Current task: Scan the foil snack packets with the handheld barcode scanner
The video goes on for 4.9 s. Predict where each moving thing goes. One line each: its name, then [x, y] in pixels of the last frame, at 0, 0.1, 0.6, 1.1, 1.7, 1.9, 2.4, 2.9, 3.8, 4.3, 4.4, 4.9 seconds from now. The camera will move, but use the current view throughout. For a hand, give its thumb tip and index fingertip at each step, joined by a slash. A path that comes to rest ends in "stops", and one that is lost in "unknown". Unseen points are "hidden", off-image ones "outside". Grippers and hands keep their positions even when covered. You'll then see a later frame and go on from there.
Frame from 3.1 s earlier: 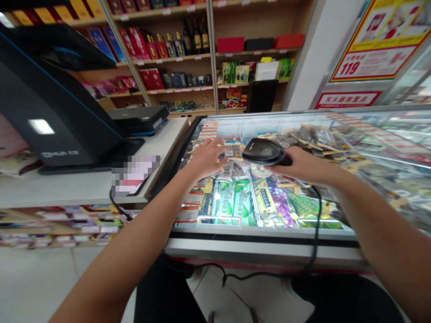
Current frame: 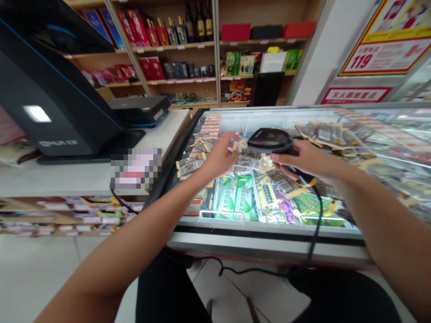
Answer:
black handheld barcode scanner: [271, 141] [272, 149] [267, 161] [270, 147] [290, 125] [292, 124] [276, 145] [274, 147] [284, 134] [287, 129] [286, 130] [283, 133]
foil snack packet with tan edges: [241, 153] [238, 158] [233, 152] [212, 124] [207, 137] stops
foil snack packet with tan edges: hidden hidden hidden hidden hidden hidden [250, 167] [249, 166] [235, 158] [227, 163] hidden hidden
left hand: [237, 153]/[241, 146] [231, 148]/[237, 142] [227, 146]/[230, 142] [205, 126]/[210, 125] [243, 172]/[253, 163] [275, 211]/[287, 185] [248, 170]/[243, 168] [241, 160]/[241, 150] [227, 146]/[230, 144] [225, 151]/[228, 147] [247, 164]/[249, 152] [252, 173]/[251, 161]
right hand: [268, 162]/[277, 167] [271, 172]/[282, 173] [272, 181]/[281, 179] [269, 171]/[276, 168] [278, 141]/[289, 148] [281, 138]/[288, 147] [270, 156]/[280, 171] [269, 159]/[279, 169] [281, 138]/[281, 153] [282, 134]/[281, 146] [278, 137]/[279, 145] [275, 141]/[279, 148]

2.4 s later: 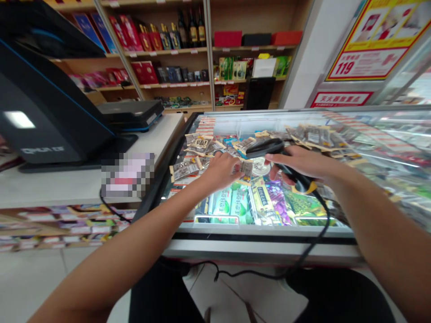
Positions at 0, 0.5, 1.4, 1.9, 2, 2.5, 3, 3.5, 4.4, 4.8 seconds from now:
black handheld barcode scanner: [268, 148] [266, 150] [274, 138] [278, 133] [276, 134] [274, 136] [266, 163] [267, 155] [271, 145] [270, 143]
foil snack packet with tan edges: [244, 170] [243, 169] [229, 161] [221, 167] hidden hidden hidden hidden hidden hidden
left hand: [242, 173]/[237, 171] [235, 163]/[235, 154] [220, 150]/[224, 148] [219, 155]/[222, 151] [241, 167]/[242, 156] [246, 176]/[245, 164] [233, 177]/[240, 160] [225, 174]/[234, 157] [234, 190]/[242, 180] [235, 187]/[242, 178]
right hand: [262, 159]/[273, 174] [261, 163]/[272, 172] [272, 142]/[273, 156] [273, 138]/[273, 149] [269, 140]/[270, 148] [267, 145]/[271, 151] [271, 184]/[288, 184] [269, 176]/[286, 179] [275, 158]/[273, 152] [269, 154]/[268, 143]

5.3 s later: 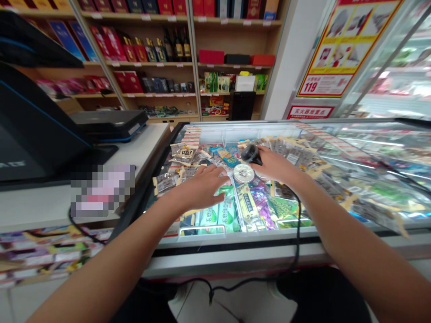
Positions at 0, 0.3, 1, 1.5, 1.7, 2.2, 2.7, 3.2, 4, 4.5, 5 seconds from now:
black handheld barcode scanner: [251, 154] [251, 152] [263, 158] [261, 174] [262, 174] [291, 119] [296, 127] [293, 193] [285, 180] [274, 186] [272, 157]
foil snack packet with tan edges: hidden [239, 171] [231, 178] [226, 178] [225, 176] hidden hidden hidden hidden hidden hidden
foil snack packet with tan edges: hidden hidden hidden hidden hidden hidden [283, 192] [258, 191] [204, 145] hidden hidden
left hand: [224, 195]/[228, 186] [228, 192]/[231, 179] [235, 193]/[223, 185] [232, 190]/[217, 184] [231, 191]/[216, 183] [236, 190]/[230, 174] [270, 210]/[273, 198] [251, 205]/[256, 180] [210, 152]/[196, 142] [208, 164]/[194, 153] [251, 177]/[252, 185]
right hand: [251, 165]/[249, 154] [248, 164]/[251, 166] [261, 172]/[267, 174] [266, 190]/[268, 187] [269, 190]/[270, 185] [281, 127]/[273, 135] [288, 143]/[291, 149] [298, 213]/[320, 215] [285, 199]/[285, 189] [279, 206]/[277, 190] [264, 176]/[272, 178]

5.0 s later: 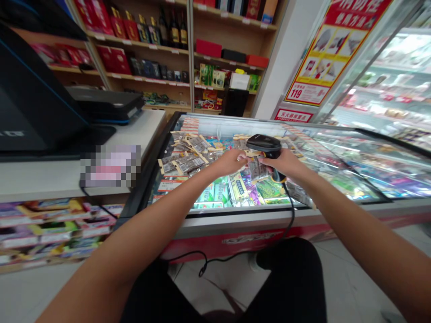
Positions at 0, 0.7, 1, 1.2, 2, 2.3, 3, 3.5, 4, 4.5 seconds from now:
black handheld barcode scanner: [265, 145] [272, 158] [272, 158] [274, 157] [270, 158] [267, 153] [267, 161] [289, 164] [291, 169] [287, 154]
foil snack packet with tan edges: [254, 164] [234, 147] [232, 145] [230, 145] [207, 145] hidden hidden hidden hidden hidden
foil snack packet with tan edges: hidden hidden hidden hidden hidden [249, 159] [227, 145] [196, 144] hidden hidden
left hand: [247, 161]/[247, 167] [223, 139]/[224, 146] [221, 138]/[221, 145] [219, 136]/[220, 143] [210, 139]/[208, 137] [248, 150]/[247, 158] [219, 136]/[220, 141] [191, 134]/[190, 139] [206, 138]/[204, 138] [233, 146]/[233, 155]
right hand: [257, 160]/[263, 162] [263, 167]/[277, 177] [262, 168]/[277, 176] [265, 167]/[275, 174] [264, 171]/[269, 163] [258, 168]/[265, 160] [267, 175]/[273, 177] [283, 177]/[290, 175] [287, 180]/[292, 174] [284, 167]/[288, 160]

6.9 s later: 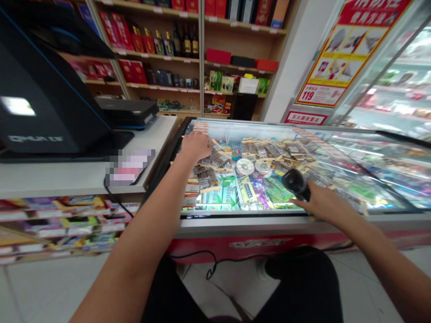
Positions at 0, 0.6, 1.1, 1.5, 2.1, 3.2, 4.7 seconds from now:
black handheld barcode scanner: [296, 183] [297, 156] [283, 168] [276, 180] [314, 163] [325, 176] [324, 170]
foil snack packet with tan edges: hidden [270, 166] [253, 168] [235, 159] [211, 148] hidden hidden
foil snack packet with tan edges: hidden hidden hidden hidden hidden [267, 168] [221, 138]
left hand: [209, 147]/[207, 143] [263, 160]/[263, 177] [253, 164]/[252, 164] unknown
right hand: [292, 198]/[300, 188] [286, 173]/[290, 168] [277, 183]/[280, 184] [279, 194]/[285, 196] [309, 177]/[315, 174] [313, 190]/[320, 183] [311, 186]/[322, 182]

